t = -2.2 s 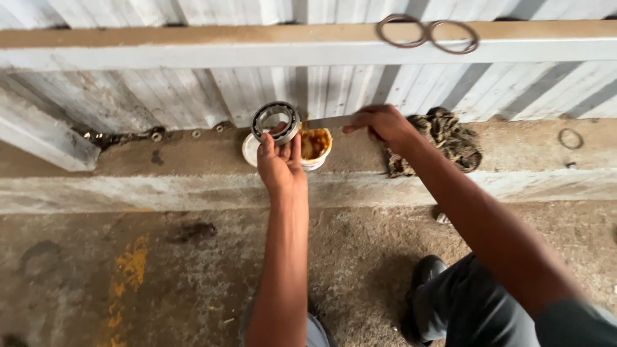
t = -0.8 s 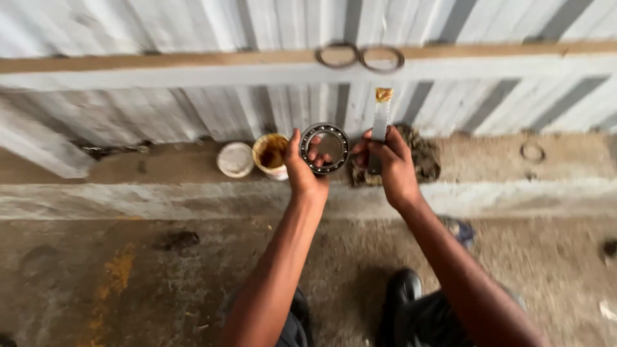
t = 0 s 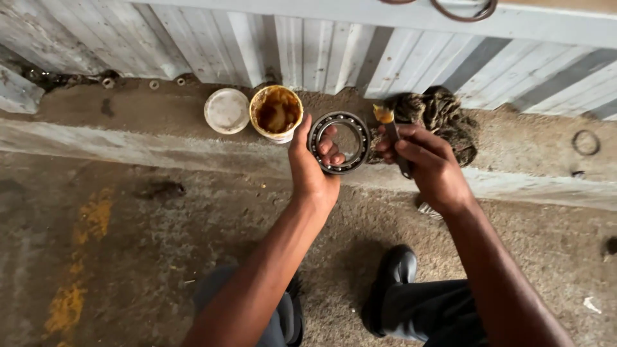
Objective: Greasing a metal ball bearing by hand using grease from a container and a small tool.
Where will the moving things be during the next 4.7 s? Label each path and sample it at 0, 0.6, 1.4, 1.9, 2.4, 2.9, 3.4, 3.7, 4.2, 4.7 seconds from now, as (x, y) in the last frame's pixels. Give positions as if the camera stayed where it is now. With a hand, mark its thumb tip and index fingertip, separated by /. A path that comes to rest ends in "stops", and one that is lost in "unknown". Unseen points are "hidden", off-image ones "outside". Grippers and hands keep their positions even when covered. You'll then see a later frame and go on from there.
metal ball bearing: (339, 143) (349, 108) (331, 120) (338, 123) (334, 127) (334, 127) (326, 121) (336, 126) (339, 134) (343, 137)
flat metal grease spatula: (394, 141) (393, 108) (388, 118) (396, 116) (381, 124) (380, 124) (381, 128) (388, 128) (390, 122) (386, 126)
left hand: (305, 117)/(323, 133) (310, 95)/(329, 99) (293, 101)/(306, 104) (302, 101)/(315, 106) (302, 106)/(313, 111) (304, 102)/(315, 110) (294, 99)/(307, 106) (308, 102)/(319, 110) (312, 109)/(319, 115) (320, 110)/(326, 118)
right hand: (402, 143)/(384, 129) (398, 116)/(388, 103) (390, 128)/(386, 108) (402, 124)/(389, 111) (387, 132)/(379, 121) (388, 134)/(376, 122) (390, 139)/(382, 131) (397, 131)/(388, 123) (404, 127)/(386, 119) (403, 132)/(382, 127)

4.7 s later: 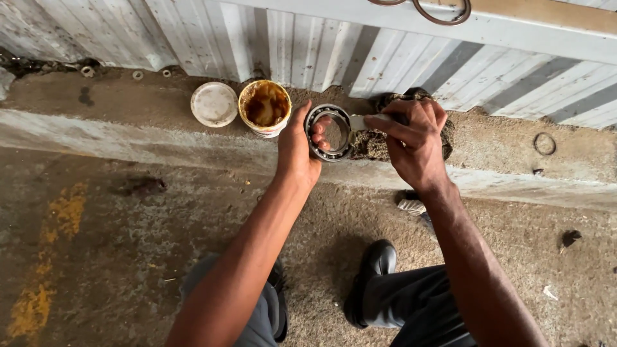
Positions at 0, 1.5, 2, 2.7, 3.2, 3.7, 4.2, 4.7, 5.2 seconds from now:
metal ball bearing: (329, 132) (335, 132) (335, 133) (328, 130) (314, 117) (321, 122) (323, 126) (322, 128) (320, 124)
flat metal grease spatula: (372, 122) (381, 123) (381, 124) (383, 120) (379, 135) (368, 127) (367, 128) (371, 124) (379, 127)
left hand: (306, 104)/(312, 113) (310, 105)/(319, 111) (310, 105)/(320, 114) (305, 99)/(312, 108) (285, 92)/(296, 105) (293, 108)/(305, 122) (292, 112)/(303, 129) stops
right hand: (389, 128)/(368, 123) (383, 129)/(371, 116) (387, 133)/(374, 114) (390, 130)/(379, 118) (383, 129)/(373, 127) (375, 129)/(365, 116) (366, 135)/(356, 117) (369, 132)/(357, 120) (380, 134)/(370, 128)

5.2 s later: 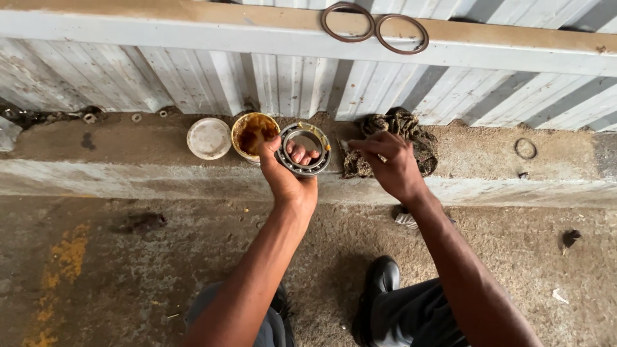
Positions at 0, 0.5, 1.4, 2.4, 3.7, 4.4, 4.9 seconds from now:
metal ball bearing: (304, 148) (307, 151) (309, 147) (217, 135) (211, 135) (300, 148) (312, 154)
flat metal grease spatula: (360, 147) (350, 152) (350, 143) (259, 127) (270, 132) (380, 129) (383, 153)
left hand: (275, 139)/(285, 153) (279, 139)/(289, 154) (288, 133)/(293, 144) (186, 138)/(201, 127) (176, 140)/(197, 136) (271, 142)/(282, 145) (280, 142)/(292, 157)
right hand: (362, 154)/(352, 149) (353, 153)/(343, 136) (353, 150)/(341, 142) (263, 135)/(261, 123) (269, 127)/(266, 129) (382, 131)/(373, 118) (391, 147)/(377, 146)

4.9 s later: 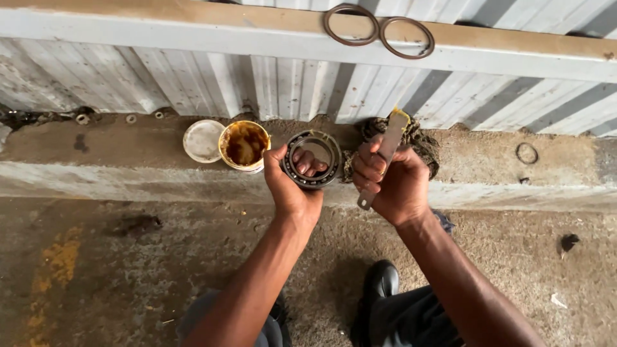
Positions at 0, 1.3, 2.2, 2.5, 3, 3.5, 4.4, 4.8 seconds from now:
metal ball bearing: (312, 159) (293, 152) (291, 150) (285, 150) (281, 151) (212, 141) (188, 154) (192, 153)
flat metal grease spatula: (383, 158) (338, 160) (336, 163) (330, 168) (324, 168) (343, 188) hidden hidden
left hand: (281, 147)/(292, 161) (269, 143)/(278, 154) (267, 142)/(277, 150) (262, 143)/(278, 147) (264, 144)/(275, 145) (187, 136)/(203, 140) (158, 152)/(173, 153) (160, 152)/(177, 152)
right hand: (391, 151)/(377, 150) (347, 171)/(331, 157) (344, 176)/(332, 161) (334, 180)/(325, 160) (336, 179)/(321, 168) (330, 180)/(329, 175) (248, 152)/(247, 143) (243, 160)/(237, 155)

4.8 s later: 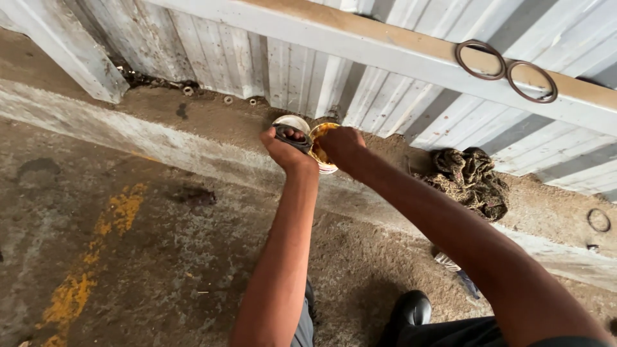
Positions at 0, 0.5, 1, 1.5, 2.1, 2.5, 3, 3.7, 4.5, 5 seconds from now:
metal ball bearing: (292, 138) (296, 131) (387, 136) (412, 163) (442, 162) (458, 170) (462, 182) (420, 167) (412, 165) (425, 173)
flat metal grease spatula: hidden (362, 138) (463, 161) (470, 177) (475, 183) (495, 182) (505, 179) (474, 177) (466, 193) (471, 177)
left hand: (267, 129)/(281, 133) (269, 125)/(286, 127) (400, 130)/(393, 137) (414, 141)/(412, 149) (415, 146)/(429, 156) (432, 147)/(441, 175) (451, 164)/(460, 162) (409, 140)/(410, 148) (406, 142)/(399, 163) (434, 154)/(420, 170)
right hand: (328, 157)/(323, 151) (369, 142)/(363, 142) (469, 184)/(464, 177) (474, 186)/(465, 181) (473, 187)/(466, 179) (496, 183)/(483, 176) (506, 182)/(492, 171) (488, 187)/(477, 172) (489, 202)/(466, 193) (492, 191)/(477, 177)

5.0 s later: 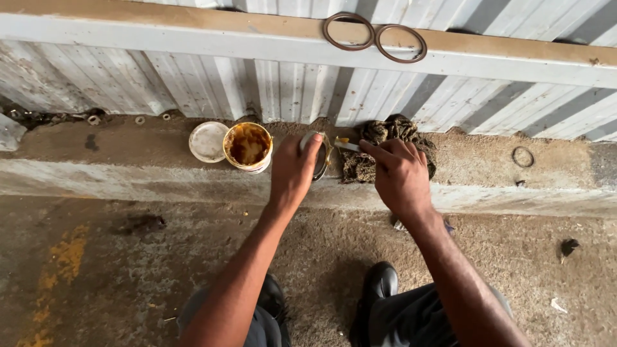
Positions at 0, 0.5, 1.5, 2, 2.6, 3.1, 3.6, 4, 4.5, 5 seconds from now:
metal ball bearing: (315, 155) (315, 152) (303, 141) (306, 141) (310, 143) (304, 138) (329, 144) (343, 154) (318, 147) (313, 147)
flat metal grease spatula: (360, 148) (348, 179) (358, 159) (349, 150) (355, 151) (362, 147) (358, 161) (379, 147) (354, 145) (357, 152)
left hand: (315, 136)/(314, 153) (314, 138)/(310, 154) (274, 128)/(284, 143) (283, 126)/(291, 139) (291, 128)/(304, 134) (285, 124)/(293, 138) (306, 139)/(318, 149) (319, 136)/(337, 160) (292, 129)/(308, 137) (290, 126)/(302, 133)
right hand: (380, 156)/(365, 147) (361, 182)/(344, 180) (366, 167)/(356, 167) (365, 157)/(355, 146) (369, 160)/(360, 149) (369, 163)/(360, 155) (349, 162)/(350, 168) (372, 154)/(378, 161) (366, 156)/(355, 140) (374, 157)/(357, 147)

